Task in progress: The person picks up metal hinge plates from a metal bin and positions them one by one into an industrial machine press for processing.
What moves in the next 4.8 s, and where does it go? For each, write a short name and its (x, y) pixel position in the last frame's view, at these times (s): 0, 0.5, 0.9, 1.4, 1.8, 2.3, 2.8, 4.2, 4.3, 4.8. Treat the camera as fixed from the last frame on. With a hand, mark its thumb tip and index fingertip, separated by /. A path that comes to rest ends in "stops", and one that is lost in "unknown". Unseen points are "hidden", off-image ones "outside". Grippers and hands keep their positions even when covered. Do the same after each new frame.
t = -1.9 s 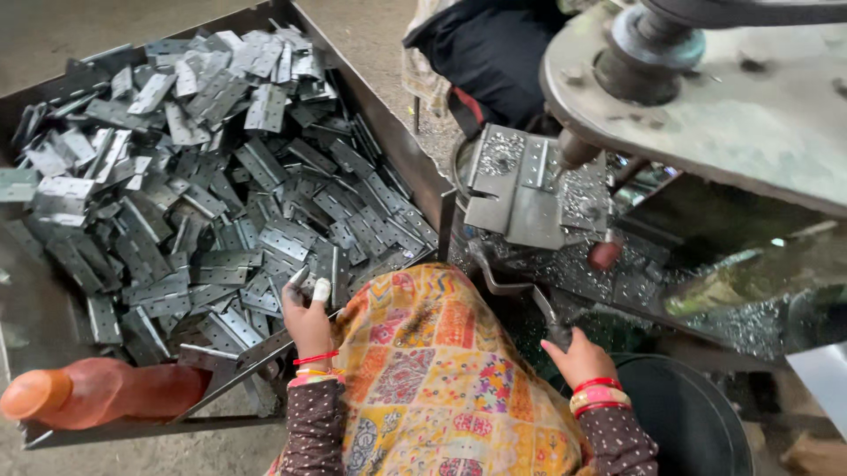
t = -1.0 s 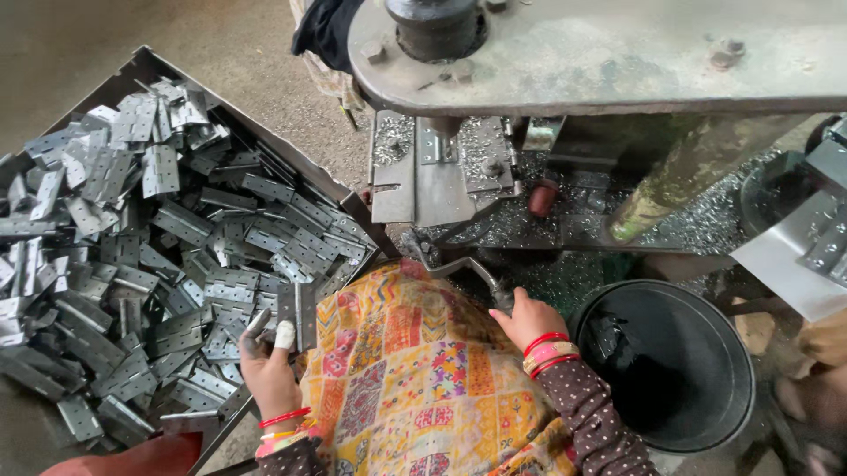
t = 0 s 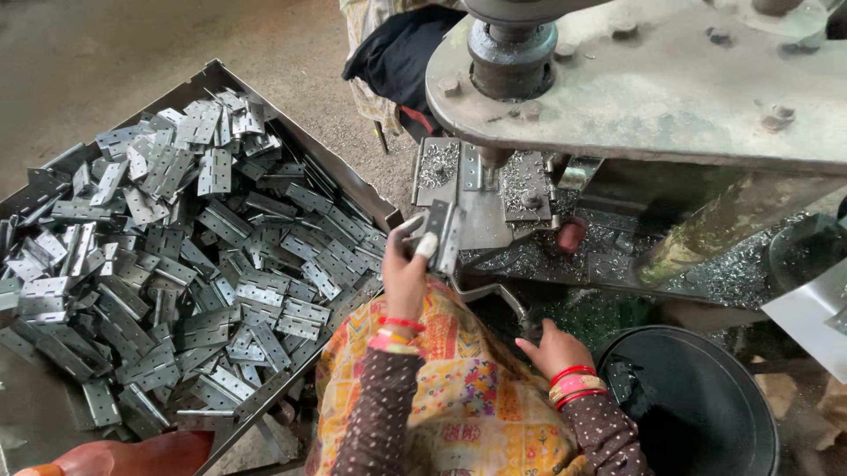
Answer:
steel hinge plate: (443, 235) (481, 209) (477, 203) (477, 197) (480, 190) (479, 182) (479, 177) (483, 219) (491, 243) (479, 213)
steel hinge plate: (479, 169) (479, 169) (478, 161) (480, 152) (481, 147) hidden hidden hidden hidden hidden
left hand: (431, 240)/(421, 221) (487, 236)/(470, 218) (483, 230)/(474, 217) (483, 229)/(478, 223) (485, 220)/(481, 216) (480, 210)/(479, 210) (481, 218)/(478, 221) (488, 261)/(484, 250) (482, 265)/(480, 249) (491, 231)/(487, 215)

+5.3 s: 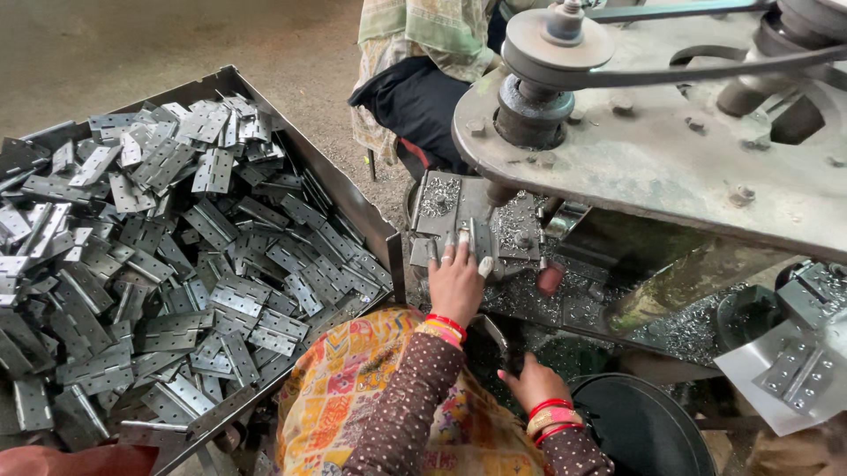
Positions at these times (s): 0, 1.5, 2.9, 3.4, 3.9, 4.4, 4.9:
steel hinge plate: (474, 239) (474, 233) (475, 213) (474, 214) (473, 208) stops
bent metal lever with black grip: (513, 361) (512, 369) (507, 369) (510, 365) (514, 359) (512, 376) (533, 366)
left hand: (475, 273)/(468, 252) (475, 262)/(468, 255) (479, 250)/(468, 244) (481, 250)/(466, 245) (477, 251)/(467, 247) (476, 263)/(465, 263) (265, 308)/(235, 295)

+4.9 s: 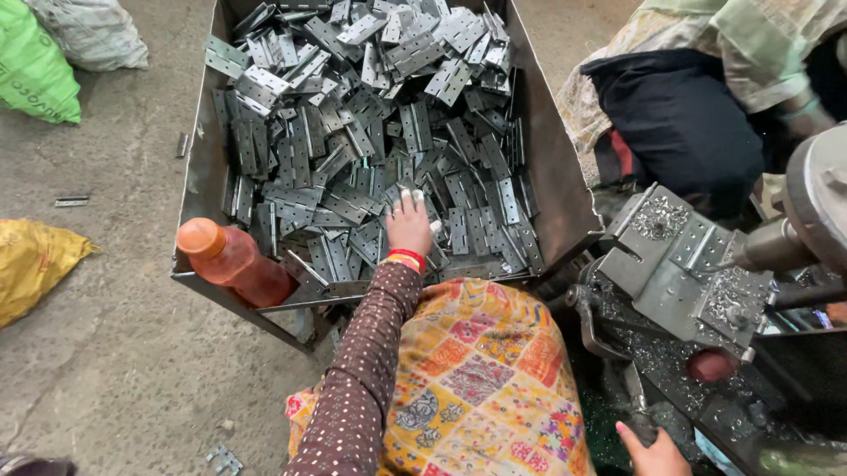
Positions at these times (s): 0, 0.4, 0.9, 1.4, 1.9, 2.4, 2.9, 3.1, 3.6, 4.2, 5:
steel hinge plate: (699, 247) (699, 247) (699, 247) (699, 247) (721, 228) (722, 230) (727, 231) (725, 228) (729, 228) (732, 219) hidden
steel hinge plate: hidden (414, 182) (470, 246) (691, 290) (690, 268) (693, 271) (696, 271) (695, 271) (699, 271) (705, 264) (710, 250)
bent metal lever with black grip: (642, 426) (650, 436) (640, 422) (631, 415) (624, 417) (639, 407) (636, 404) (641, 404) (615, 413) (614, 421) (623, 417)
left hand: (432, 220)/(416, 196) (409, 190)/(405, 160) (472, 246)/(479, 239) (676, 328)/(692, 309) (666, 303)/(665, 291) (673, 310)/(664, 298) (677, 307)/(667, 299) (675, 308)/(665, 301) (675, 311)/(668, 298) (680, 299)/(671, 292) (679, 290)/(674, 281)
right hand: (615, 424)/(644, 428) (618, 425)/(633, 428) (620, 419)/(639, 433) (612, 415)/(644, 417) (609, 410)/(634, 421) (620, 414)/(647, 415) (617, 409)/(644, 417) (621, 408)/(654, 417) (600, 408)/(622, 420) (602, 413)/(625, 422) (608, 418)/(634, 427)

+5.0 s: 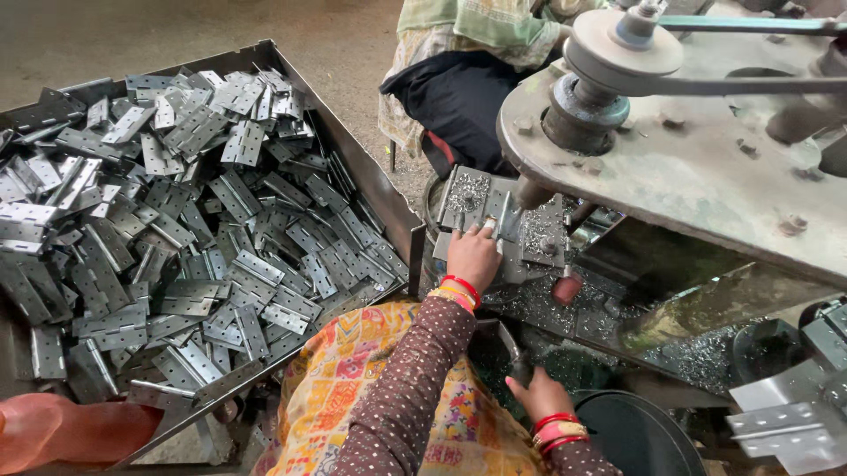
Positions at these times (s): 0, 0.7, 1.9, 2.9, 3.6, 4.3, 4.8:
steel hinge plate: (502, 212) (497, 219) (497, 244) (494, 234) (497, 224) (500, 215) (494, 206)
right hand: (509, 380)/(534, 376) (506, 374)/(532, 368) (503, 370)/(529, 363) (498, 381)/(522, 375) stops

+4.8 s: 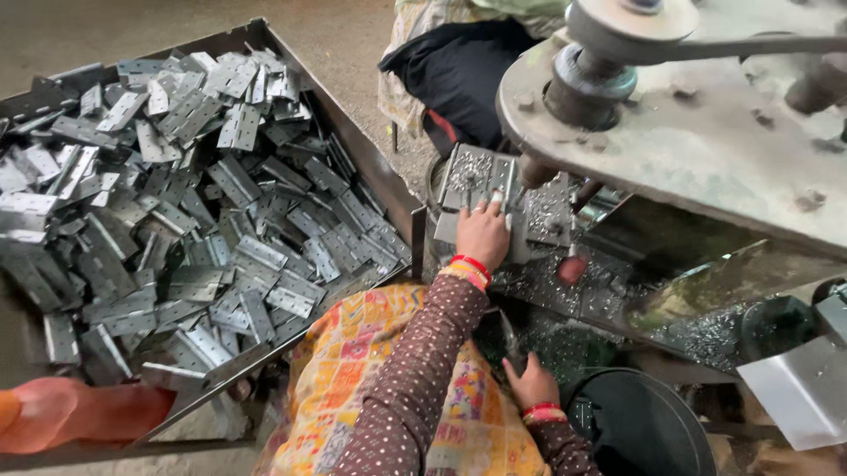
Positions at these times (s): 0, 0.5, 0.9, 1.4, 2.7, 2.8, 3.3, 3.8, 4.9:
steel hinge plate: (507, 185) (515, 191) (515, 191) (515, 191) (516, 174) (518, 173) (516, 171) (516, 167) hidden
steel hinge plate: (261, 257) (261, 257) (263, 245) (258, 243) (509, 217) (513, 215) (509, 211) (508, 209) (511, 194)
bent metal lever with black grip: (517, 360) (542, 356) (553, 361) (538, 357) (531, 350) (527, 359) (528, 346) (529, 353) (519, 361)
left hand: (504, 225)/(500, 225) (342, 262)/(322, 242) (295, 254)/(261, 236) (264, 241)/(252, 231) (508, 247)/(503, 235) (510, 244)/(505, 232) (505, 239)/(501, 230) (502, 240)/(498, 234) (502, 231)/(499, 230)
right hand: (505, 361)/(527, 357) (525, 364)/(551, 359) (527, 367)/(542, 356) (520, 365)/(544, 365) (515, 357)/(542, 351) (514, 358)/(539, 358) (515, 352)/(539, 350) (513, 356)/(538, 356) (507, 360)/(529, 358)

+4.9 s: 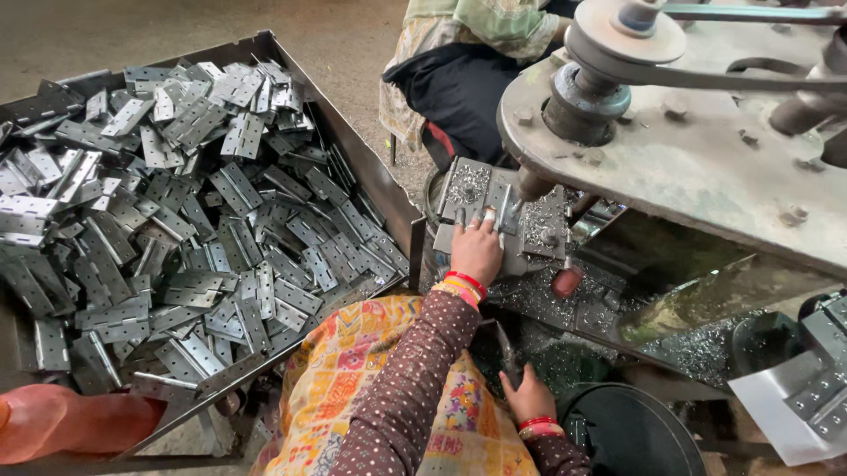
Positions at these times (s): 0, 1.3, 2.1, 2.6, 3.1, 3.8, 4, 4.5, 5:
steel hinge plate: (503, 208) (505, 268) (489, 246) (498, 226) (501, 222) (506, 216) (508, 211) (509, 203) (504, 200)
bent metal lever with black grip: (513, 372) (524, 355) (522, 356) (518, 369) (523, 358) (521, 366) (515, 372) (518, 372) (521, 357)
left hand: (495, 244)/(492, 242) (499, 300)/(502, 280) (495, 277)/(481, 253) (503, 248)/(495, 239) (499, 249)/(495, 241) (504, 243)/(501, 239) (503, 243)/(497, 240) (502, 234)/(500, 231) (499, 242)/(496, 240)

